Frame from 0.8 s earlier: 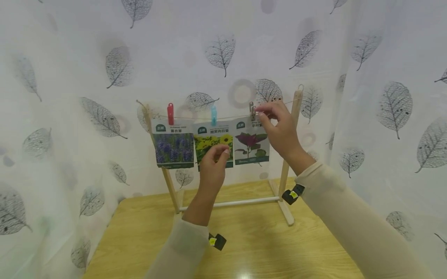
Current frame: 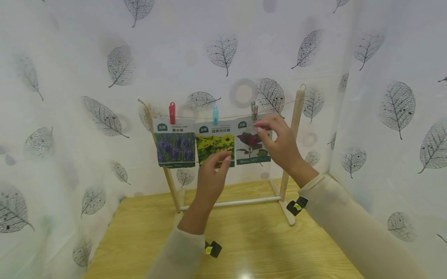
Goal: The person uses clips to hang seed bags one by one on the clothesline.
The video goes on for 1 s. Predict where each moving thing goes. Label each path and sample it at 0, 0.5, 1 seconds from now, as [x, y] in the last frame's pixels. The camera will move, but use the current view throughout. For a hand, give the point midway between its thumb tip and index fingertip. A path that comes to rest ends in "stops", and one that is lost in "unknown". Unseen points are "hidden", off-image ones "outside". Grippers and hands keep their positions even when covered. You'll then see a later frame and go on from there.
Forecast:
left hand: [230, 156] [222, 160] [214, 166]
right hand: [256, 128] [254, 136] [254, 147]

